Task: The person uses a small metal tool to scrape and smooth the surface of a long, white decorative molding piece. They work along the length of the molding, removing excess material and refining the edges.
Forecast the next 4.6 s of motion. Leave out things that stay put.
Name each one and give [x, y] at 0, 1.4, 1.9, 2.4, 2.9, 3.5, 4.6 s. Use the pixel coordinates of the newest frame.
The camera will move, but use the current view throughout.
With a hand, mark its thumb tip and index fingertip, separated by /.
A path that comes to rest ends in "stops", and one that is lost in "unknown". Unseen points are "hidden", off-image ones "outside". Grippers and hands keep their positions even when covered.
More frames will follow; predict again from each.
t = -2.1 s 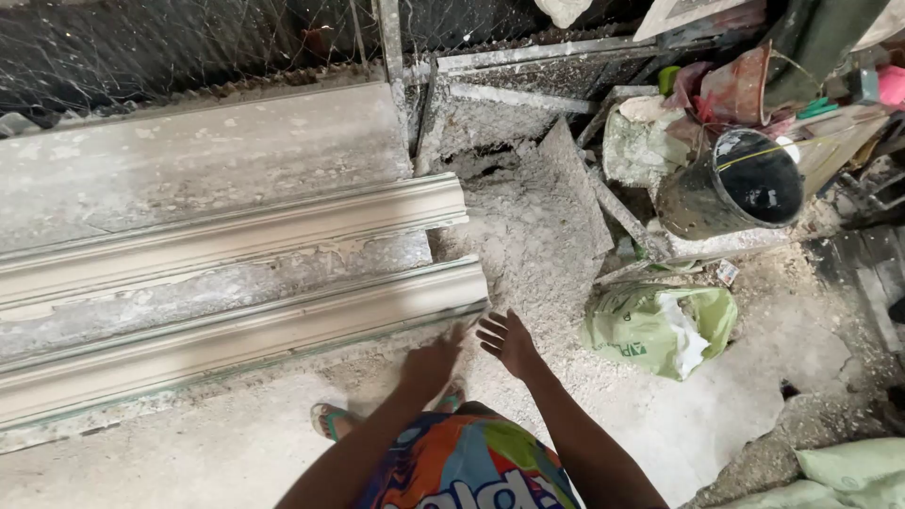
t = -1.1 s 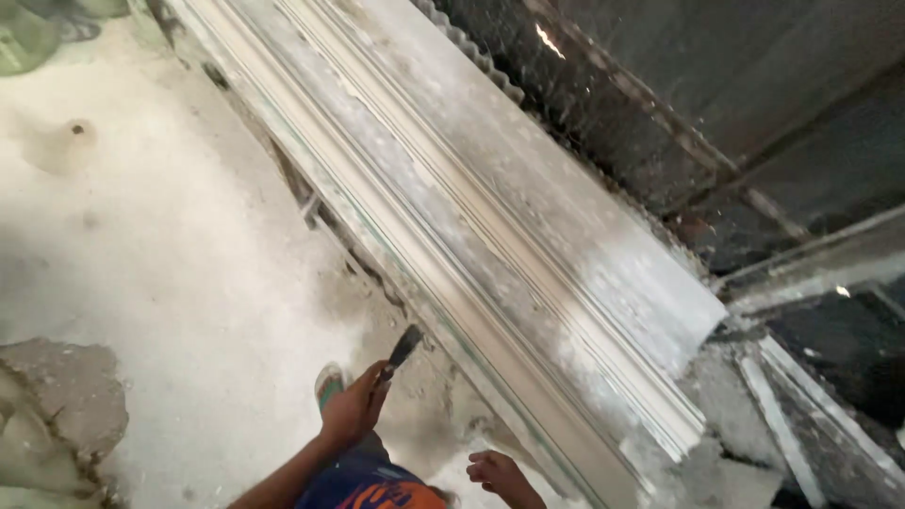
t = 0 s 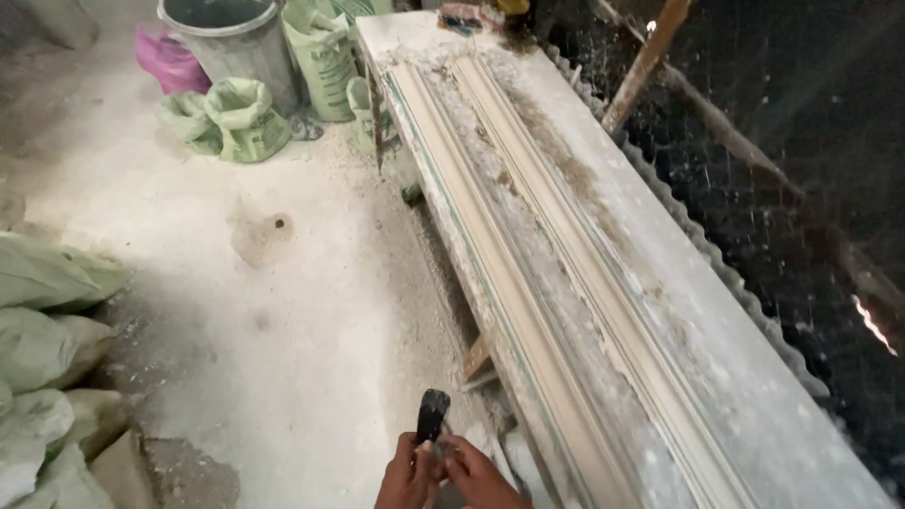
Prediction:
metal putty knife with purple handle: [427, 436] [410, 121] [423, 89] [418, 82] [415, 77] [417, 61] [418, 104]
left hand: [425, 446]/[427, 446] [400, 101]/[409, 115] [409, 80]/[418, 76] [410, 79]/[414, 81] [407, 71]/[410, 73] [409, 38]/[415, 31] [414, 103]/[418, 108]
right hand: [450, 459]/[439, 444] [408, 139]/[413, 130] [421, 95]/[425, 91] [419, 81]/[422, 85] [417, 79]/[419, 82] [413, 63]/[421, 66] [417, 132]/[429, 133]

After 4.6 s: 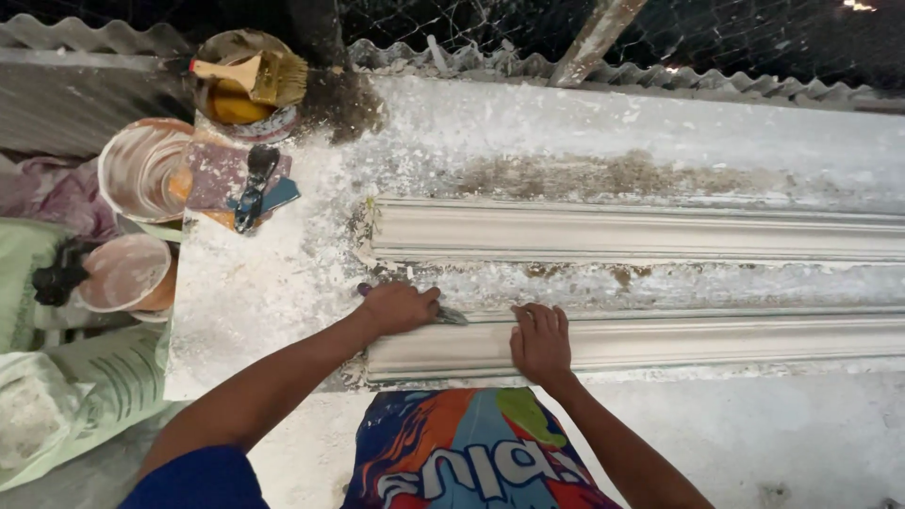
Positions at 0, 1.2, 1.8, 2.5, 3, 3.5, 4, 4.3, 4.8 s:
metal putty knife with purple handle: [421, 304] [415, 305] [468, 303] [437, 305] [436, 300] [464, 298] [497, 298] [508, 298] [505, 298]
left hand: [427, 312]/[428, 306] [415, 309]/[417, 309] [462, 309]/[468, 309] [438, 310]/[440, 308] [433, 303]/[442, 304] [460, 300]/[469, 303] [511, 310]/[502, 300] [518, 309]/[515, 303] [513, 309]/[512, 300]
right hand: [514, 331]/[513, 308] [520, 331]/[518, 309] [521, 333]/[519, 310] [529, 332]/[530, 306] [572, 325]/[568, 305] [576, 325]/[572, 307] [595, 326]/[592, 306] [641, 322]/[639, 305] [646, 319]/[642, 304]

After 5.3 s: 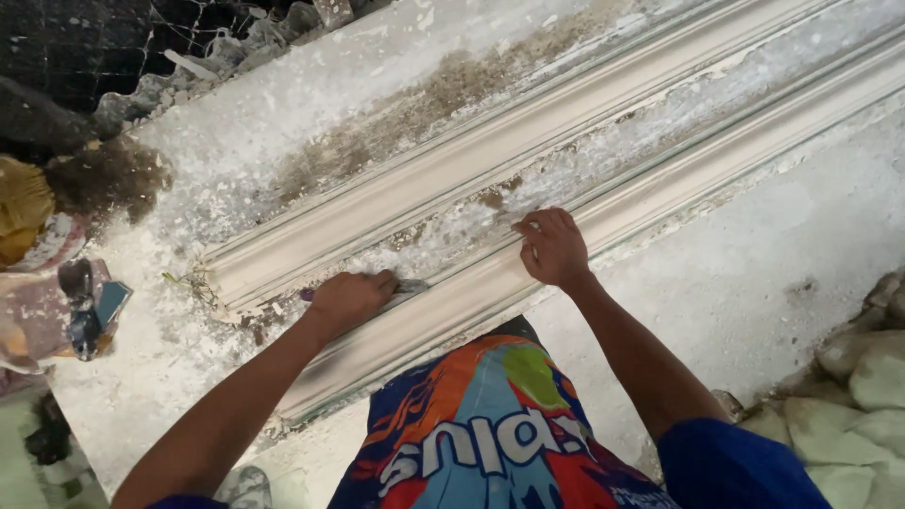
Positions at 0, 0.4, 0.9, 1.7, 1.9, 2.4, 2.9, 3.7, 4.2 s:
metal putty knife with purple handle: [373, 290] [402, 279] [413, 273] [429, 262] [411, 275] [412, 272] [425, 272] [473, 248] [494, 230]
left hand: [389, 298]/[387, 286] [418, 283]/[416, 274] [421, 280]/[430, 271] [437, 268]/[441, 260] [422, 281]/[422, 272] [413, 279]/[423, 271] [428, 278]/[437, 272] [478, 256]/[486, 246] [500, 235]/[507, 231]
right hand: [526, 242]/[516, 228] [526, 244]/[517, 229] [528, 242]/[518, 229] [530, 244]/[517, 228] [530, 246]/[518, 231] [530, 247]/[517, 232] [530, 251]/[520, 235] [554, 244]/[544, 226] [567, 234]/[555, 218]

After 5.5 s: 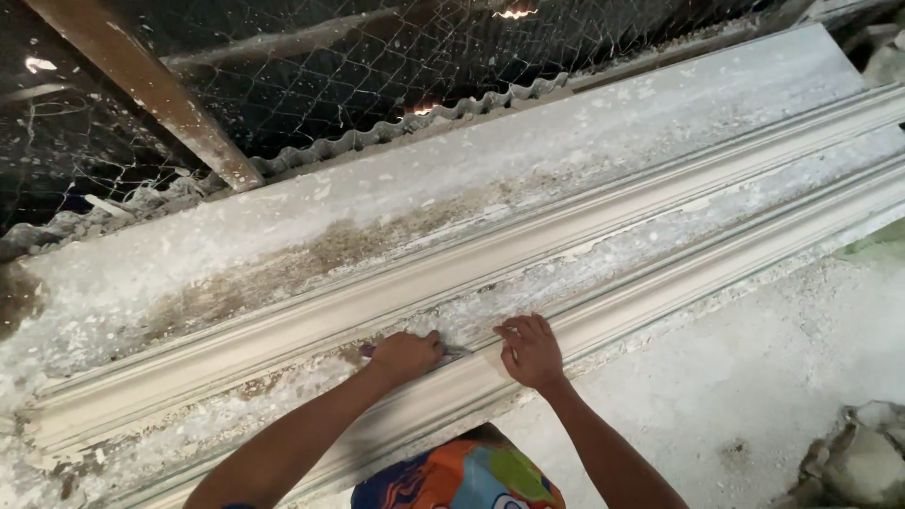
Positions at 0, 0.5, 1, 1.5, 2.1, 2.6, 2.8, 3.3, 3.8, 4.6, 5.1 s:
metal putty knife with purple handle: [423, 351] [434, 348] [440, 343] [448, 344] [480, 334] [482, 330] [471, 340] [475, 337] [487, 331] [489, 329] [495, 328]
left hand: [433, 358]/[432, 349] [443, 353]/[443, 350] [444, 349]/[448, 344] [453, 348]/[459, 347] [486, 338]/[490, 332] [484, 334]/[492, 333] [475, 343]/[482, 341] [480, 339]/[487, 339] [491, 336]/[498, 332] [496, 335]/[500, 334] [501, 332]/[505, 329]
right hand: [505, 344]/[495, 330] [503, 349]/[493, 335] [505, 344]/[497, 331] [590, 312]/[581, 296] stops

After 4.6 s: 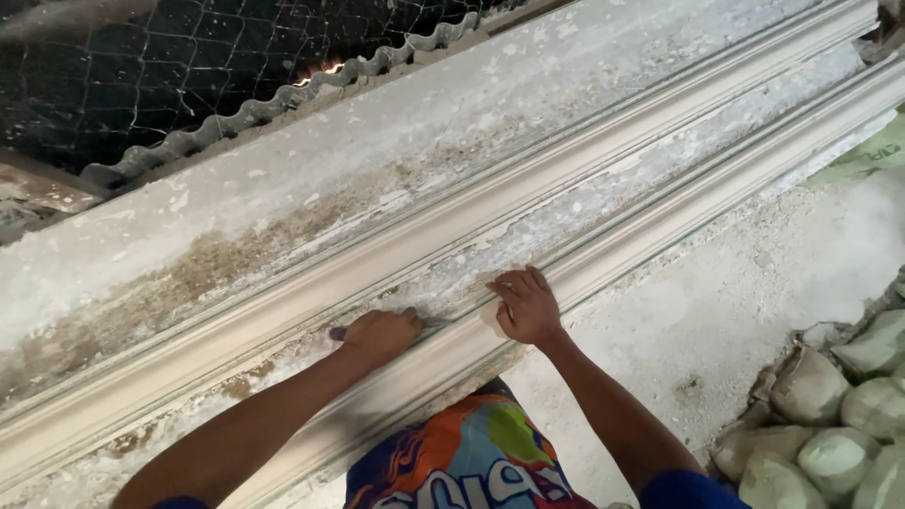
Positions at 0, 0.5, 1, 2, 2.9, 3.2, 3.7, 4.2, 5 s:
metal putty knife with purple handle: [396, 327] [402, 326] [409, 322] [433, 308] [437, 306] [415, 318] [443, 301] [448, 295] [428, 321]
left hand: [403, 333]/[410, 330] [407, 330]/[415, 325] [414, 328]/[418, 325] [435, 314]/[442, 309] [439, 311]/[447, 307] [418, 322]/[426, 318] [448, 305]/[455, 301] [455, 299]/[460, 296] [434, 326]/[442, 322]
right hand: [501, 304]/[491, 286] [503, 302]/[493, 285] [504, 302]/[494, 285] [505, 302]/[495, 284] [507, 302]/[498, 278] [508, 300]/[502, 270] [513, 298]/[514, 261] [517, 295]/[522, 257] [582, 273]/[579, 242]

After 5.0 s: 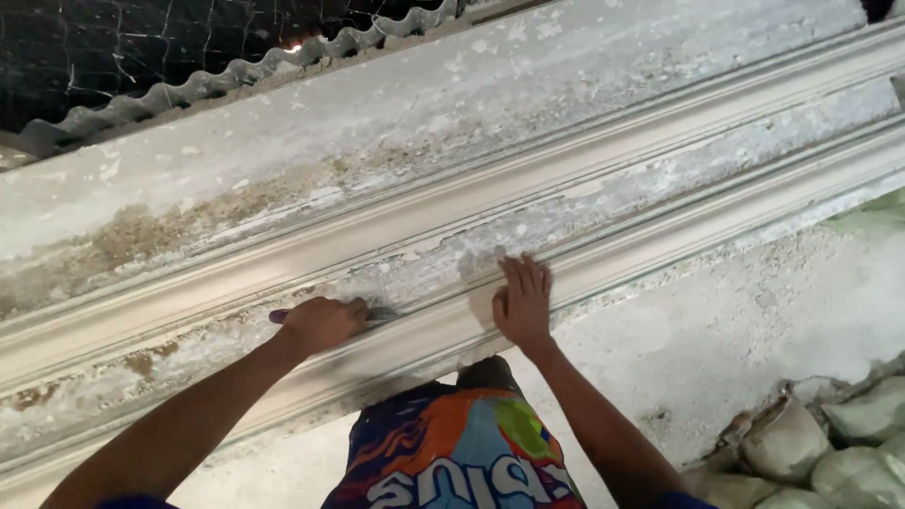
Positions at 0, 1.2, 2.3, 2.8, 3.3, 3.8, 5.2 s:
metal putty knife with purple handle: [341, 315] [399, 306] [394, 308] [405, 298] [410, 294] [404, 302] [430, 294]
left hand: [344, 322]/[357, 318] [404, 313]/[416, 307] [398, 314]/[408, 309] [407, 302]/[418, 301] [418, 301]/[425, 298] [412, 305]/[420, 302] [446, 299]/[449, 293]
right hand: [501, 292]/[499, 259] [509, 288]/[498, 271] [511, 285]/[498, 269] [509, 289]/[496, 270] [509, 286]/[496, 268] [510, 287]/[496, 269] [541, 286]/[533, 260]

